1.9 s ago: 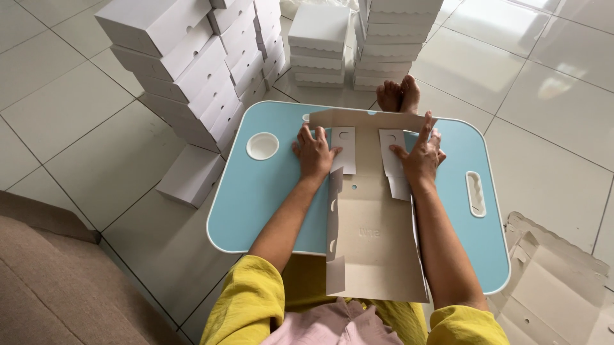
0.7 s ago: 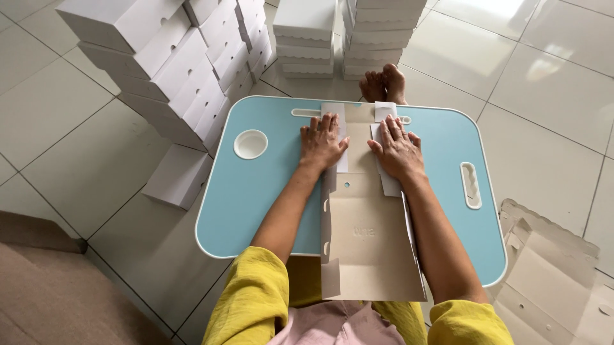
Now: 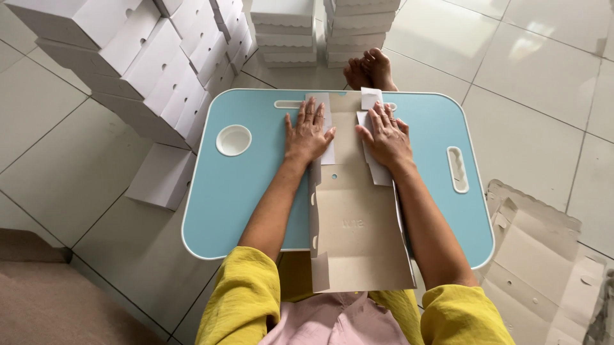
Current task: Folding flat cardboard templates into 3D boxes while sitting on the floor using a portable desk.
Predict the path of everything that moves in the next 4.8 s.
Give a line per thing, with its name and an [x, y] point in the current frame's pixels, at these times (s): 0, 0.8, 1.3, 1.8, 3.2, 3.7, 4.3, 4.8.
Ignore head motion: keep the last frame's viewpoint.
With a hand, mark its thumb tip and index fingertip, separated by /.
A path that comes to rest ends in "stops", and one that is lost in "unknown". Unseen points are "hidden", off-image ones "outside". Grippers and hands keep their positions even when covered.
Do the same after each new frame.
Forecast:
white and tan cardboard box template: [352, 178] [365, 178] [355, 175] [358, 176] [360, 179] [351, 188] [350, 183] [350, 177]
left hand: [333, 129]/[321, 106] [351, 291]/[331, 224] [361, 281]/[354, 230] [318, 287]/[328, 232] [309, 236]/[307, 231] [288, 235]/[293, 208] [377, 282]/[376, 255] [369, 270]/[374, 248]
right hand: [356, 127]/[371, 110] [426, 306]/[435, 249] [390, 286]/[393, 258] [398, 278]/[399, 255] [395, 257]/[392, 243] [397, 258]/[393, 232] [382, 254]/[376, 242] [377, 264]/[390, 232]

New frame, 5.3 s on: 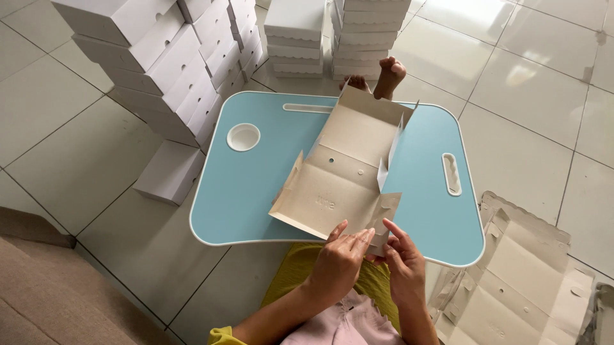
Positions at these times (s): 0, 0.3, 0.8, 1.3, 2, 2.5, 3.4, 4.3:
white and tan cardboard box template: [346, 167] [347, 167] [349, 169] [346, 167] [346, 168] [346, 168] [351, 172] [368, 179]
left hand: [361, 251]/[370, 228] [367, 251]/[372, 229] [365, 257]/[372, 234] [362, 254]/[368, 233] [356, 252]/[363, 231] [358, 253]/[366, 234] [300, 196]/[305, 173] [322, 233]/[321, 221]
right hand: [385, 250]/[387, 223] [385, 246]/[393, 218] [372, 244]/[373, 236] [375, 241]/[374, 230] [377, 241]/[390, 227] [378, 242]/[376, 239] [379, 249]/[377, 238] [328, 255]/[329, 235]

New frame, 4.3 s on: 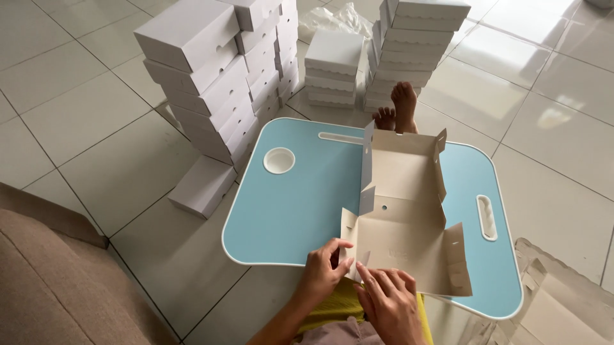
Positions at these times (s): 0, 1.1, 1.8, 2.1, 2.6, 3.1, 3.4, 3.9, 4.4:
white and tan cardboard box template: [403, 211] [405, 211] [416, 206] [413, 207] stops
left hand: [351, 261]/[351, 249] [371, 267]/[366, 245] [380, 252]/[373, 230] [378, 253]/[372, 231] [369, 255]/[363, 231] [365, 256]/[359, 230] [365, 256]/[358, 230] [361, 254]/[353, 237] [360, 255]/[355, 244]
right hand: [356, 285]/[359, 264] [374, 283]/[377, 258] [388, 265]/[393, 243] [383, 268]/[387, 248] [374, 271]/[377, 252] [372, 272]/[372, 253] [373, 271]/[371, 253] [371, 271]/[372, 251] [382, 268]/[380, 254]

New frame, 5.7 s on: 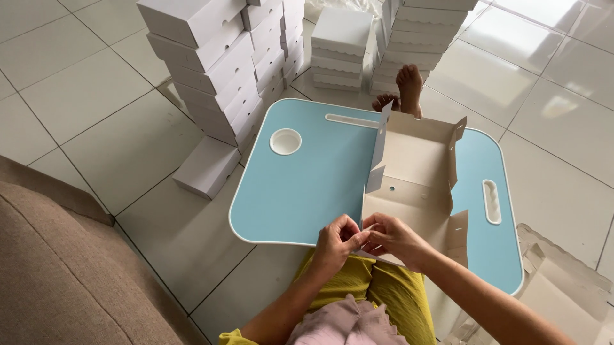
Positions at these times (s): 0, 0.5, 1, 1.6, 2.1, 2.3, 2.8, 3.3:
white and tan cardboard box template: [409, 193] [407, 192] [401, 190] [394, 186] [390, 184] [389, 183] [392, 179] [384, 185]
left hand: [370, 234]/[360, 237] [365, 235]/[368, 217] [356, 234]/[362, 219] [357, 200]/[366, 187] [443, 194]/[447, 179] [431, 185]/[428, 188] [430, 204]/[444, 186] [420, 214]/[420, 202]
right hand: [367, 237]/[360, 229] [482, 245]/[488, 229] [438, 260]/[439, 246] [436, 239]/[435, 226] [427, 224]/[421, 213] [426, 223]/[422, 215] [437, 221]/[436, 209] [433, 225]/[441, 205]

